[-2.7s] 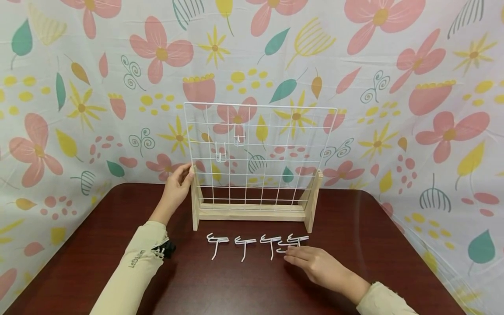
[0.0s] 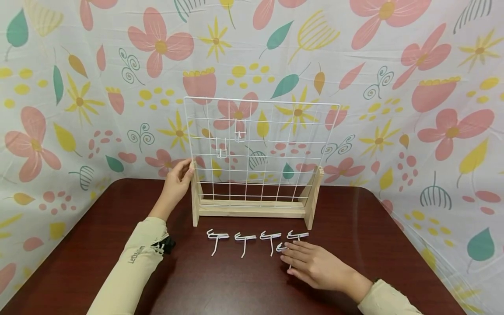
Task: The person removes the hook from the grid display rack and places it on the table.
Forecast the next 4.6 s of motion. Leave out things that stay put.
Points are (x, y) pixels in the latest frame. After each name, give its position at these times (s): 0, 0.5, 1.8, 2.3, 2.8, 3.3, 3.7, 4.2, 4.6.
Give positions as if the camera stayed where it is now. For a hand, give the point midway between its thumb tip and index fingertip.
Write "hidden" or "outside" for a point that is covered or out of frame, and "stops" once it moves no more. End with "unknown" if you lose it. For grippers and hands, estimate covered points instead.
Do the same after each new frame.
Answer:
right hand: (293, 264) (287, 252) (269, 223) (262, 210) (256, 193) (254, 179) (252, 167) (251, 154) (251, 143)

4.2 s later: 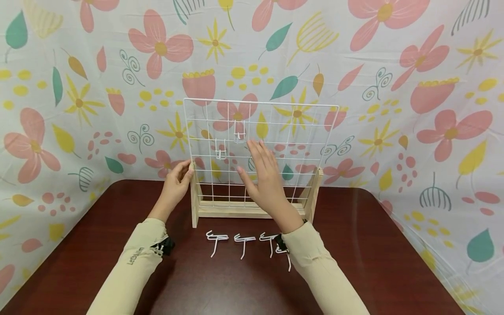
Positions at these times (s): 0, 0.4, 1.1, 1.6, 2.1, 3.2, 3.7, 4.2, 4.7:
white metal hook: (240, 133) (240, 133) (240, 133) (240, 133) (239, 133) (239, 127) (243, 129) (251, 140) (260, 149)
right hand: (250, 155) (250, 144) (248, 133) (246, 134) (244, 135) (244, 133) (248, 137) (256, 146) (265, 157)

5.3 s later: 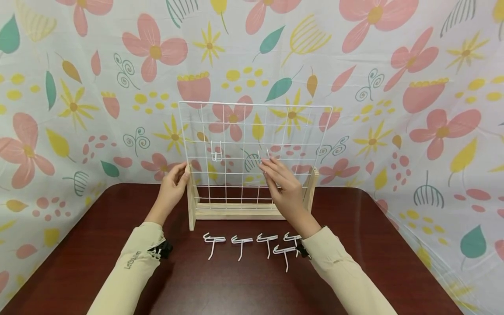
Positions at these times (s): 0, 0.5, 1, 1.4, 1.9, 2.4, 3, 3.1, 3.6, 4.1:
white metal hook: (264, 160) (267, 171) (269, 184) (270, 198) (267, 212) (262, 225) (257, 238) (257, 240) (255, 246) (255, 250)
right hand: (271, 170) (273, 182) (276, 196) (276, 209) (275, 225) (271, 241) (267, 254) (267, 257) (269, 263) (270, 265)

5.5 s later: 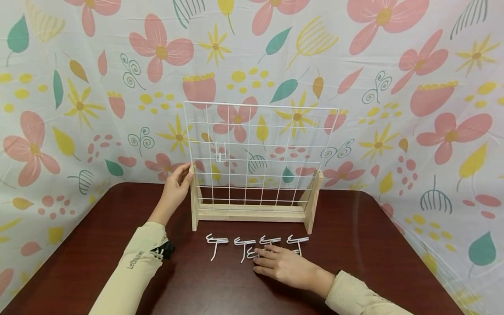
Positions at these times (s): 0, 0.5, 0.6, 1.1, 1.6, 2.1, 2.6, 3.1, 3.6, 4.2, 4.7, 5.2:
right hand: (269, 269) (267, 271) (267, 271) (264, 274) (262, 271) (258, 255) (251, 234) (242, 209) (235, 184) (231, 166) (229, 155) (227, 155)

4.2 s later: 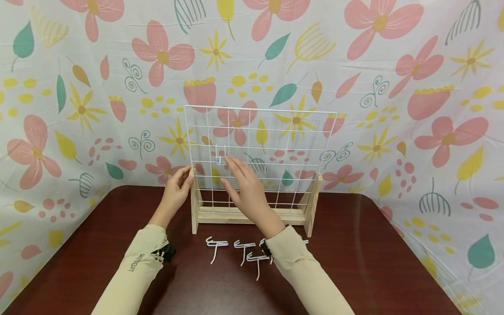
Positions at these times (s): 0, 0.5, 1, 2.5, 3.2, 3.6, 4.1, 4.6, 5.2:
white metal hook: (220, 158) (220, 158) (220, 158) (221, 153) (225, 156) (231, 160) (234, 163) (238, 171) (239, 186)
right hand: (231, 169) (229, 158) (227, 158) (225, 158) (232, 161) (237, 167) (242, 173) (246, 179) (246, 198)

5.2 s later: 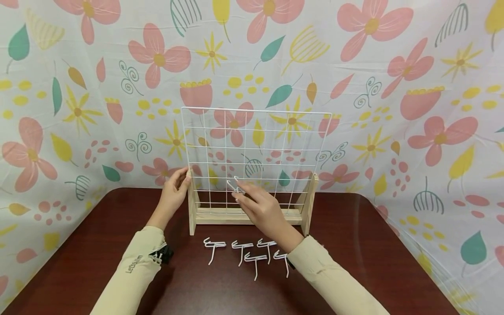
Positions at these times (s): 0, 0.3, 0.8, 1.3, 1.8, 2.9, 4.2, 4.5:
white metal hook: (235, 186) (236, 196) (234, 210) (229, 222) (225, 236) (223, 253) stops
right hand: (243, 198) (243, 208) (242, 224) (238, 236) (236, 250) (235, 270) (232, 272) (231, 274)

